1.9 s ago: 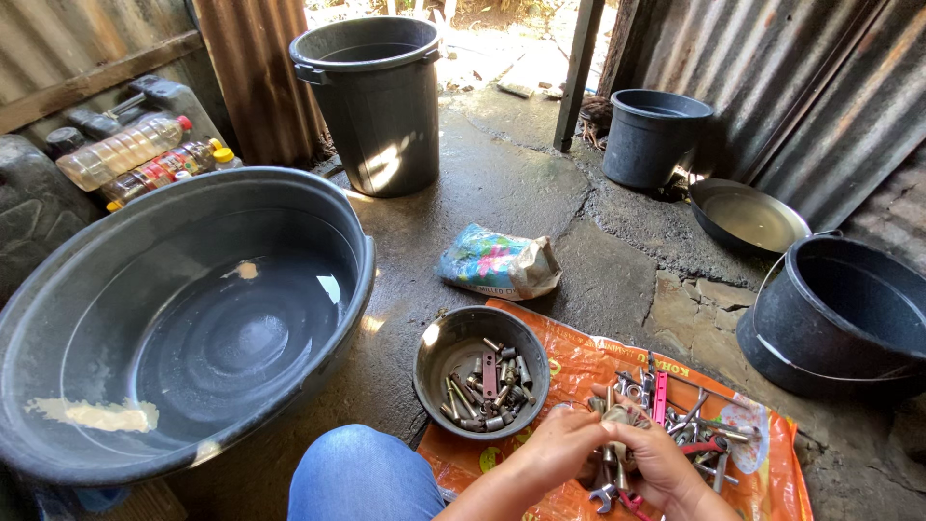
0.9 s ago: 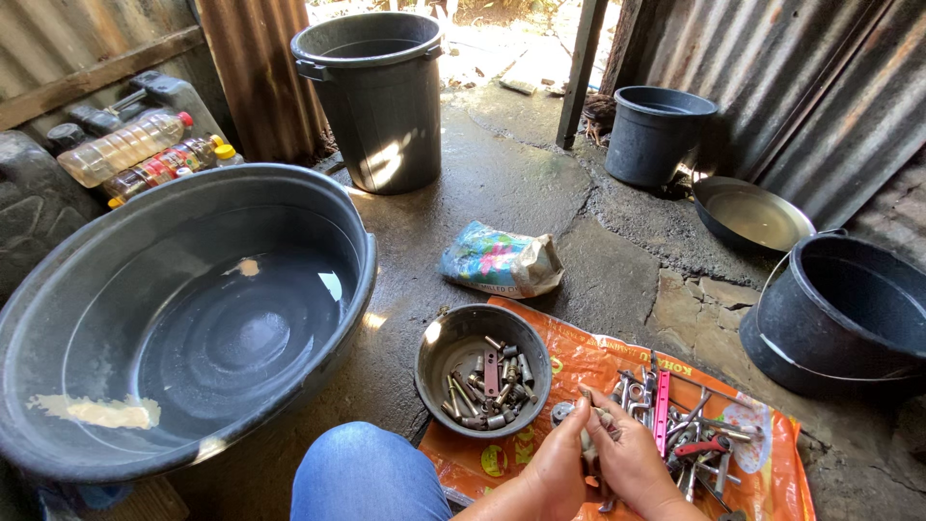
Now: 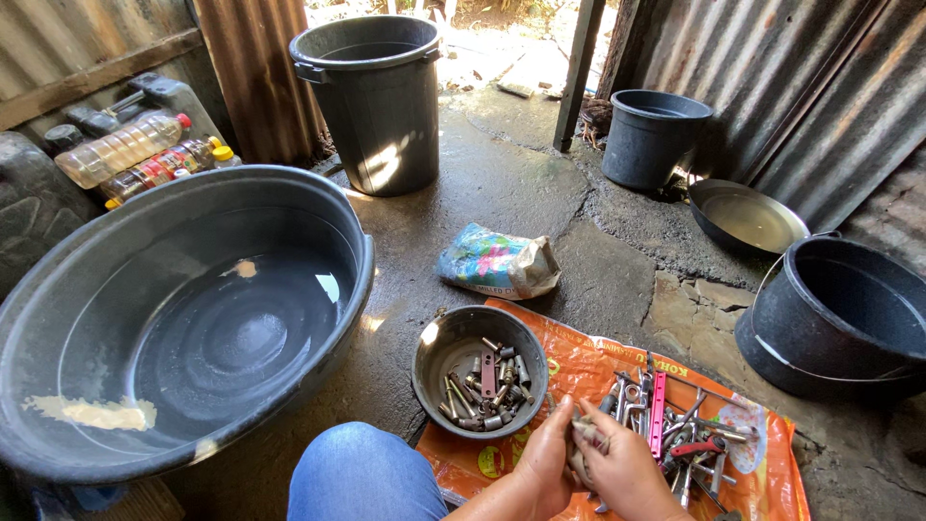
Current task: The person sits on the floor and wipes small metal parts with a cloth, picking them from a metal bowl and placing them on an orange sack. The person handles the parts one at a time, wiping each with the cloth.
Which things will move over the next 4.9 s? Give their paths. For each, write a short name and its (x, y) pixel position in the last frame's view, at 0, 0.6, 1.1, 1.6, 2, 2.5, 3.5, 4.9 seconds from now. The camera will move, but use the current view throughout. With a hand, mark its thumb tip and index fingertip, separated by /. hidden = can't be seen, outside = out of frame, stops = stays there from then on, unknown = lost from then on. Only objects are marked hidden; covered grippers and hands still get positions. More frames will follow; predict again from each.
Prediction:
dirty beige cloth: (583, 443) (592, 432) (580, 438) (596, 419) (609, 419) (572, 485) (589, 447) (607, 438)
bunch of long metal sockets and rods: (576, 456) (572, 438) (575, 476) (582, 470) (578, 464) (541, 395) (563, 411) (574, 425)
left hand: (564, 398)/(596, 415) (568, 397)/(583, 404) (572, 390)/(617, 430) (583, 404)/(624, 445) (612, 452)/(607, 469) (563, 384)/(555, 375) (573, 397)/(579, 390) (589, 403)/(603, 400)
right hand: (576, 437)/(579, 407) (582, 427)/(579, 397) (573, 427)/(577, 386) (594, 412)/(593, 411) (614, 401)/(599, 389) (562, 444)/(555, 447) (577, 419)/(562, 436) (595, 414)/(580, 413)

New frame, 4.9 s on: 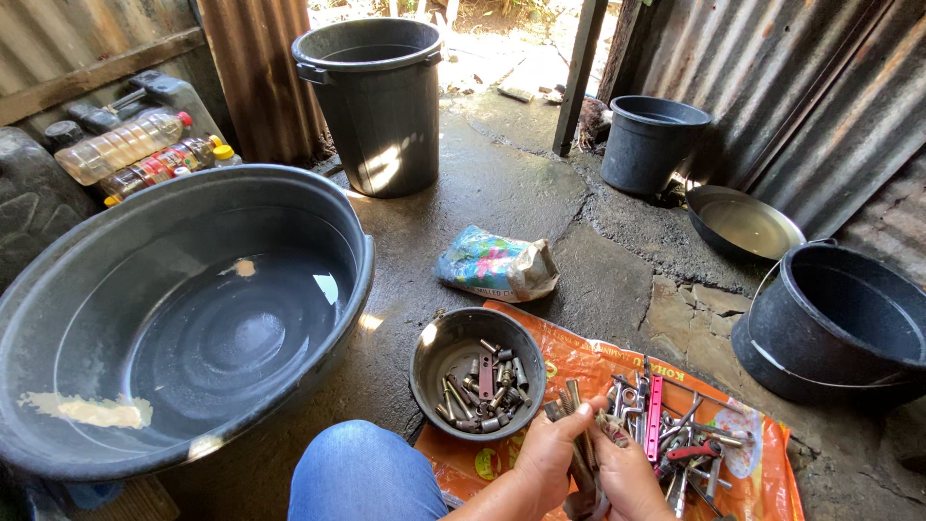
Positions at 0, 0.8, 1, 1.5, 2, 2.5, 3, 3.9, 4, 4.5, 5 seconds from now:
dirty beige cloth: (605, 441) (584, 424) (589, 420) (588, 418) (602, 420) (592, 424) (595, 417) (599, 409) (608, 407) (603, 417) (579, 440)
bunch of long metal sockets and rods: (573, 427) (563, 425) (577, 434) (578, 435) (583, 436) (579, 434) (580, 441) (585, 456) (595, 459) (590, 467) (550, 413)
left hand: (588, 405)/(602, 402) (565, 396)/(582, 391) (574, 400)/(598, 401) (556, 394)/(593, 404) (572, 393)/(579, 398) (572, 396)/(599, 407) (573, 397)/(589, 402) (568, 385)/(617, 428) (592, 399)/(623, 442) (614, 446)/(620, 455) (558, 389)/(566, 385)
right hand: (593, 417)/(578, 416) (579, 417)/(582, 382) (606, 396)/(607, 387) (587, 423)/(572, 412) (595, 415)/(579, 411) (593, 408)/(584, 405) (584, 408)/(587, 408) (590, 417)/(598, 399) (600, 414)/(607, 398) (609, 402)/(598, 409) (561, 463)/(555, 398)

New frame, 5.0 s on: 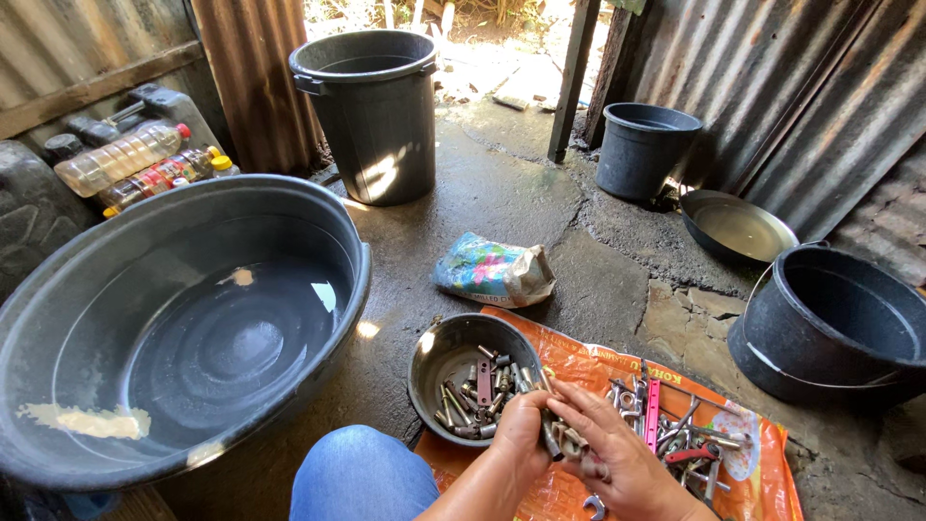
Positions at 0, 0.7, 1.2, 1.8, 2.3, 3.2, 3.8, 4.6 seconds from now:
dirty beige cloth: (576, 443) (594, 430) (600, 426) (587, 428) (593, 430) (603, 410) (608, 414) (621, 415)
bunch of long metal sockets and rods: (547, 417) (565, 431) (589, 474) (591, 464) (591, 469) (588, 444) (589, 442) (601, 444)
left hand: (555, 392)/(563, 388) (588, 415)/(592, 422) (616, 494)/(628, 470) (611, 484)/(612, 478) (578, 472)/(578, 449) (599, 477)/(618, 455) (610, 457)/(612, 458) (610, 481)/(603, 463)
right hand: (559, 467)/(551, 401) (591, 436)/(573, 395) (604, 406)/(613, 394) (591, 426)/(590, 414) (591, 415)/(584, 412) (601, 403)/(596, 387) (616, 398)/(587, 394) (621, 393)/(601, 390)

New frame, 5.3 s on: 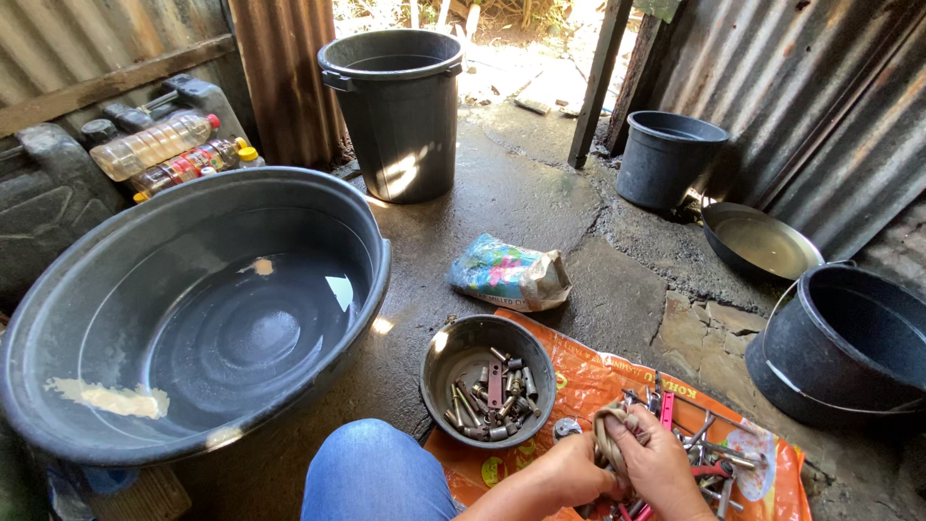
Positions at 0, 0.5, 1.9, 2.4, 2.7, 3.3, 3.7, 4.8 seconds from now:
dirty beige cloth: (609, 437) (594, 452) (602, 438) (615, 433) (597, 442) (615, 442) (612, 434) (613, 431)
bunch of long metal sockets and rods: (600, 460) (585, 441) (575, 412) (569, 407) (553, 400) (568, 400) (567, 401) (578, 422)
left hand: (619, 487)/(622, 478) (589, 411)/(614, 438) (589, 409)/(592, 399) (582, 407)/(587, 402) (572, 386)/(572, 401) (599, 408)/(596, 412) (601, 406)/(595, 415) (587, 402)/(605, 403)
right hand: (610, 421)/(605, 417) (591, 471)/(580, 402) (590, 443)/(600, 392) (616, 427)/(608, 406) (603, 444)/(605, 409) (613, 431)/(601, 433) (618, 432)/(609, 416) (596, 439)/(598, 411)

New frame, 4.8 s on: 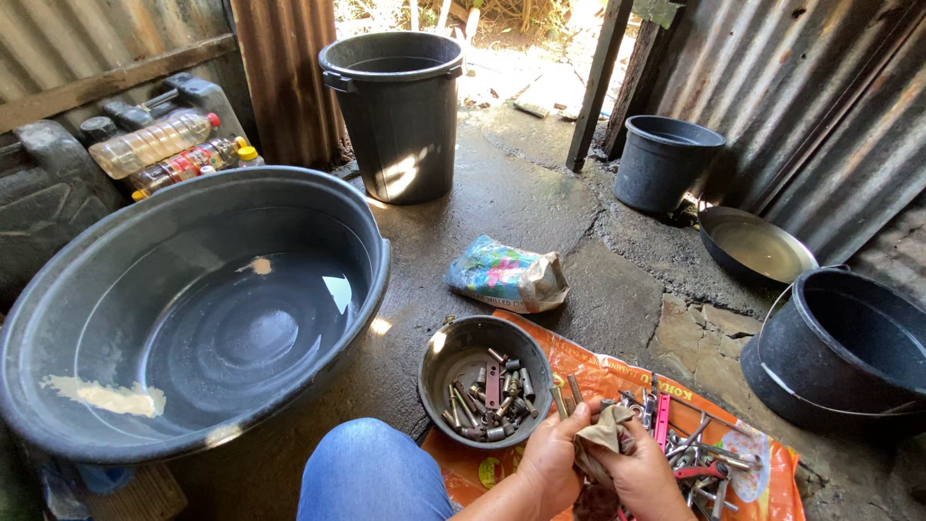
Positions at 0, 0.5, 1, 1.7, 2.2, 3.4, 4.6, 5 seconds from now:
dirty beige cloth: (608, 431) (600, 434) (602, 441) (610, 437) (614, 443) (597, 449) (600, 450) (595, 457)
left hand: (582, 403)/(600, 403) (574, 398)/(594, 398) (575, 397)/(591, 398) (586, 404)/(605, 397) (577, 389)/(610, 404) (578, 400)/(597, 409) (585, 403)/(608, 411) (590, 410)/(608, 420)
right hand: (591, 439)/(593, 411) (582, 451)/(586, 426) (586, 455)/(578, 445) (587, 461)/(583, 438) (591, 444)/(588, 453) (592, 447)/(576, 441) stops

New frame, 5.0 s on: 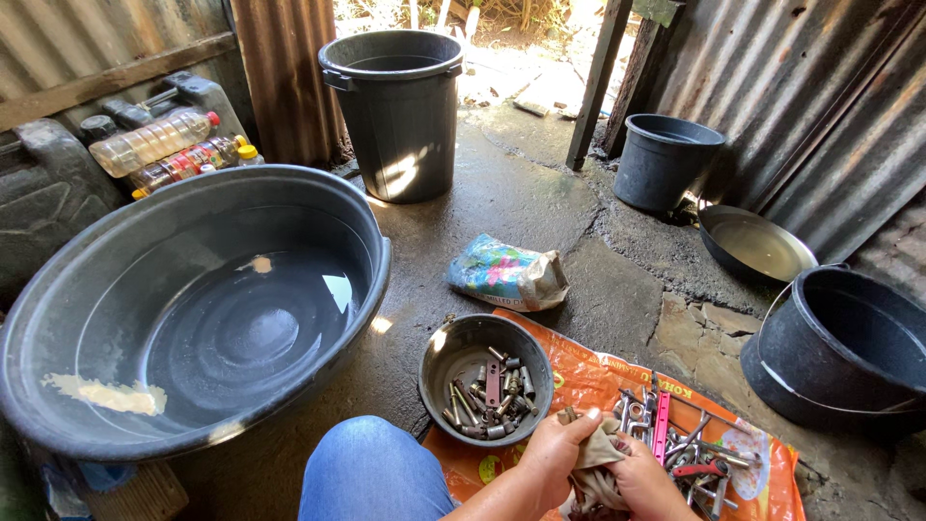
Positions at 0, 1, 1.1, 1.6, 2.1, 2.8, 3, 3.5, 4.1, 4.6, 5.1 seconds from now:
dirty beige cloth: (596, 456) (590, 456) (589, 461) (589, 460) (590, 457) (598, 452) (598, 452) (593, 450) (606, 434) (596, 438) (587, 440)
bunch of long metal sockets and rods: (572, 431) (567, 430) (566, 430) (568, 431) (569, 432) (570, 433) (570, 434) (566, 434) (580, 452) (575, 452) (570, 451)
left hand: (592, 409)/(610, 419) (584, 409)/(598, 418) (583, 410)/(598, 418) (589, 414)/(602, 420) (588, 414)/(604, 417) (588, 411)/(598, 406) (589, 410)/(601, 414) (583, 410)/(599, 416) (572, 404)/(583, 409) (578, 411)/(586, 422) (572, 411)/(580, 421)
right hand: (593, 446)/(583, 439) (573, 463)/(571, 447) (577, 463)/(575, 452) (590, 451)/(575, 430) (594, 448)/(590, 428) (588, 439)/(592, 423) (587, 440)/(591, 419) (588, 441)/(589, 417) (607, 437)/(597, 415) (584, 441)/(587, 417) (577, 444)/(579, 413)

